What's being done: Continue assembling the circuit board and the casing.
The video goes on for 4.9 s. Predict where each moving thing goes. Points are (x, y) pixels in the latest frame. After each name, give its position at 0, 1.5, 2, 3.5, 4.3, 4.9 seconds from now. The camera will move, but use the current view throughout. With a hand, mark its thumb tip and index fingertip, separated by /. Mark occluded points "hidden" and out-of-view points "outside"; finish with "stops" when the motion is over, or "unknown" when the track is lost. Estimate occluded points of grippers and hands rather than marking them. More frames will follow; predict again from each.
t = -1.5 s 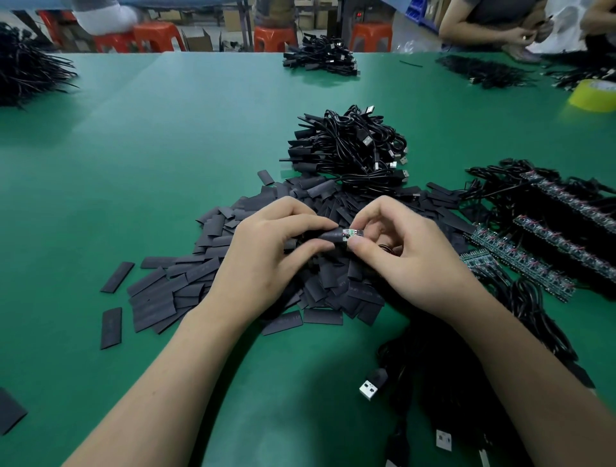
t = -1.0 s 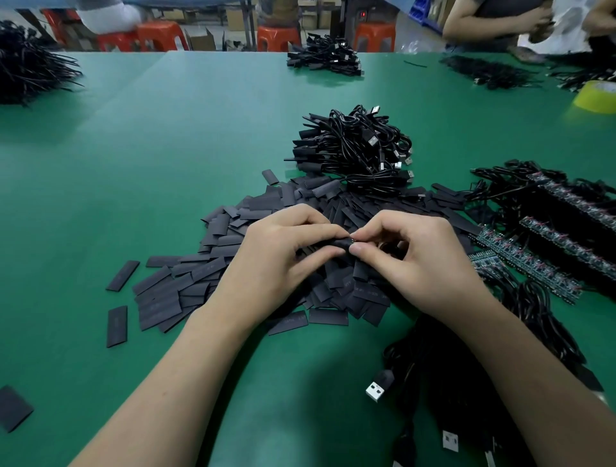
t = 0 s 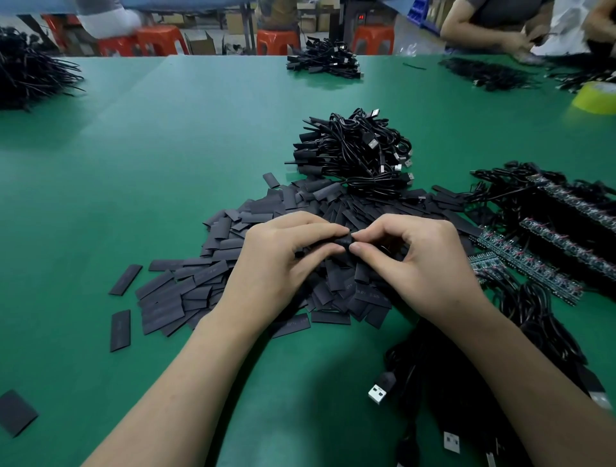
black USB cable with circuit board: (387, 248) (371, 221) (361, 128) hidden hidden hidden
flat black sleeve casing: (342, 240) (333, 174) hidden hidden hidden hidden
black USB cable with circuit board: (405, 358) (405, 358) (405, 358) (351, 367) (351, 356) (370, 258)
circuit board strip with attached USB cables: (485, 263) (485, 263) (485, 263) (397, 260) (410, 258) (494, 263)
left hand: (337, 244)/(338, 226) (337, 217)/(299, 175) (352, 234)/(328, 186) (369, 263)/(372, 261) (363, 252)/(368, 252) (335, 246)/(337, 243)
right hand: (354, 247)/(355, 243) (364, 219)/(363, 214) (354, 105)/(364, 95) (375, 255)/(375, 256) (393, 252)/(393, 256) (365, 230)/(363, 260)

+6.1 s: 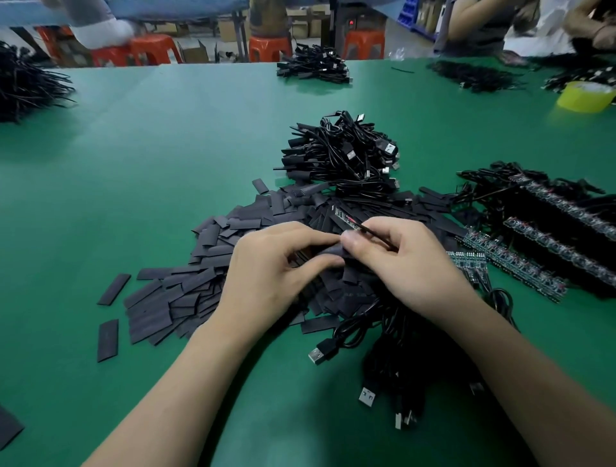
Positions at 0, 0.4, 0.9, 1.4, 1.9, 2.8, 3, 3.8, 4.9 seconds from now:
black USB cable with circuit board: (358, 226) (352, 227) (351, 227) (346, 232) (341, 238) (343, 246) (346, 246) (344, 249) (350, 251)
flat black sleeve casing: (333, 250) (319, 230) (320, 232) (317, 231) (316, 235) (314, 245) (316, 247) (318, 248) (330, 249)
left hand: (341, 256)/(338, 239) (318, 238)/(315, 224) (323, 241)/(316, 226) (320, 238)/(313, 225) (316, 240)/(312, 226) (315, 248)/(318, 236) (320, 254)/(323, 238) (323, 255)/(324, 237) (333, 256)/(334, 240)
right hand: (347, 226)/(348, 252) (365, 220)/(376, 250) (368, 216)/(361, 253) (360, 224)/(358, 260) (352, 236)/(361, 271) (356, 237)/(366, 273) (356, 235)/(367, 272) (351, 244)/(362, 276) (351, 249)/(355, 278)

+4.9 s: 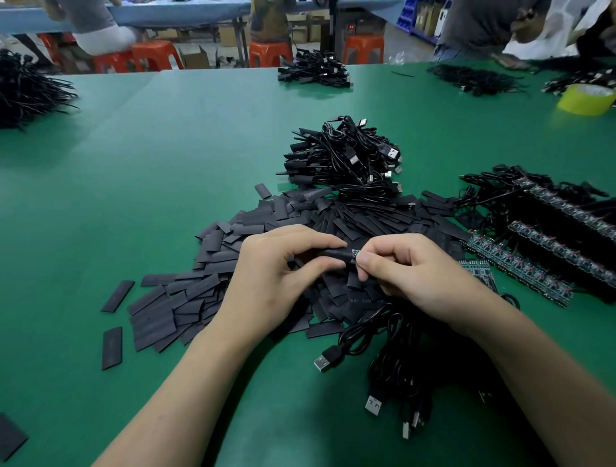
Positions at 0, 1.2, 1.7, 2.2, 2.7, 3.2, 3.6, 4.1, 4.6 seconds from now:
black USB cable with circuit board: (355, 256) (357, 261) (357, 262) (355, 257) (357, 260) (359, 266) (357, 254) (360, 242) (355, 245)
flat black sleeve casing: (335, 254) (335, 258) (336, 262) (331, 255) (334, 259) (337, 263) (334, 250) (339, 234) (339, 232)
left hand: (338, 261)/(339, 246) (342, 266)/(344, 248) (345, 268)/(345, 249) (341, 262)/(343, 246) (345, 267)/(345, 247) (351, 271)/(354, 251) (342, 258)/(340, 232) (332, 239)/(323, 222) (325, 236)/(325, 222)
right hand: (356, 254)/(361, 283) (354, 258)/(363, 289) (354, 262)/(356, 292) (358, 257)/(358, 285) (359, 263)/(363, 291) (353, 264)/(361, 295) (360, 251)/(362, 266) (364, 239)/(359, 253) (357, 242)/(354, 259)

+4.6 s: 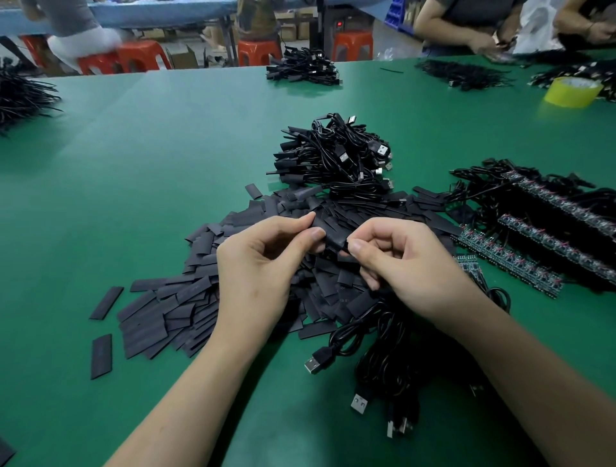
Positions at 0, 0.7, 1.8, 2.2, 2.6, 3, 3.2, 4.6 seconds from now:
black USB cable with circuit board: (346, 244) (342, 242) (338, 247) (337, 243) (378, 183) (345, 126) (334, 128) hidden
flat black sleeve casing: (330, 230) (328, 226) (326, 232) (302, 218) (330, 129) hidden hidden hidden
black USB cable with circuit board: hidden hidden hidden hidden hidden (352, 336) (352, 336) (304, 373)
circuit board strip with attached USB cables: (467, 266) (467, 266) (467, 266) (467, 266) (467, 266) (467, 266) (467, 266) (377, 265)
left hand: (316, 234)/(315, 221) (334, 248)/(320, 211) (311, 230)/(314, 222) (286, 217)/(285, 213) (281, 207)/(282, 195) (318, 231)/(320, 218) (320, 230)/(325, 222) (357, 269)/(354, 266)
right hand: (349, 240)/(345, 257) (347, 247)/(338, 256) (341, 250)/(339, 253) (340, 259)/(341, 256) (373, 180)/(378, 199) (326, 90)/(345, 100) (349, 110)/(347, 115) (353, 257)/(357, 261)

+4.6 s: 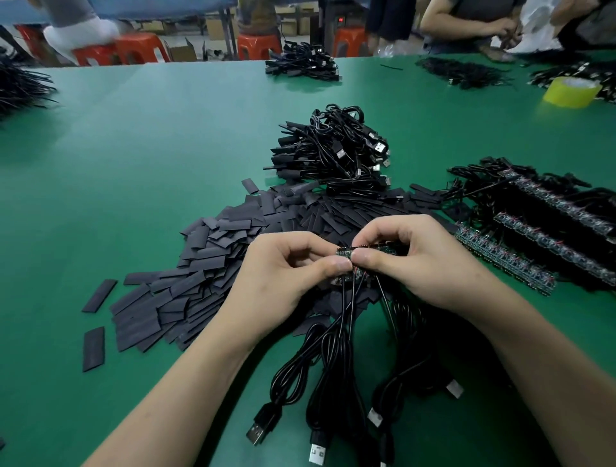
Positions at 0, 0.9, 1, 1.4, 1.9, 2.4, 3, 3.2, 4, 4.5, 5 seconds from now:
black USB cable with circuit board: (296, 368) (313, 351) (308, 346) (316, 338) (422, 254) (358, 229) (364, 217) (353, 232) (341, 264) (348, 264) (349, 254)
flat black sleeve casing: hidden hidden hidden hidden hidden (331, 248) (312, 235) (313, 233) (319, 264) (328, 263) (325, 253)
circuit board strip with attached USB cables: (371, 260) (410, 264) (426, 262) (458, 257) stops
left hand: (351, 265)/(349, 262) (332, 240)/(330, 237) (321, 234)/(324, 233) (332, 237)/(326, 233) (323, 262)/(323, 255) (319, 241)/(328, 235) (317, 242)/(316, 227) (315, 242)/(314, 228) (323, 267)/(325, 252) (336, 269)/(335, 251) (331, 258)/(332, 242)
right hand: (348, 253)/(352, 257) (398, 254)/(393, 253) (413, 253)/(411, 254) (324, 255)/(319, 269) (403, 188)/(399, 215) (346, 238)/(349, 259) (372, 216)/(365, 249) (361, 228)/(359, 266) (348, 260)/(365, 294) (346, 257)/(359, 291) (353, 259)/(358, 281)

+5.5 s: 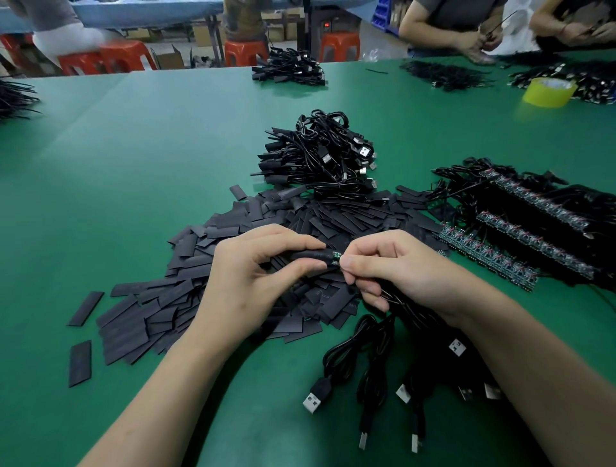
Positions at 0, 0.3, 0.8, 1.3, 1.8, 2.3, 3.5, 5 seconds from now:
black USB cable with circuit board: (338, 258) (389, 299) (381, 289) (381, 293) (353, 291) (351, 169) hidden hidden
flat black sleeve casing: (313, 256) (316, 260) (314, 236) (320, 239) (298, 223) (305, 123) hidden hidden
circuit board strip with attached USB cables: (439, 257) (439, 257) (439, 257) (439, 257) (439, 257) (439, 257) (385, 253) (359, 274)
left hand: (320, 261)/(319, 245) (323, 265)/(322, 249) (310, 243)/(296, 224) (307, 237)/(303, 230) (280, 219)/(283, 217) (303, 234)/(303, 215) (342, 266)/(346, 254) (336, 278)/(340, 274)
right hand: (340, 263)/(352, 286) (335, 265)/(342, 289) (343, 248)/(339, 271) (341, 249)/(337, 272) (341, 256)/(330, 265) (340, 149)/(336, 151) (366, 262)/(375, 252) (349, 275)/(347, 271)

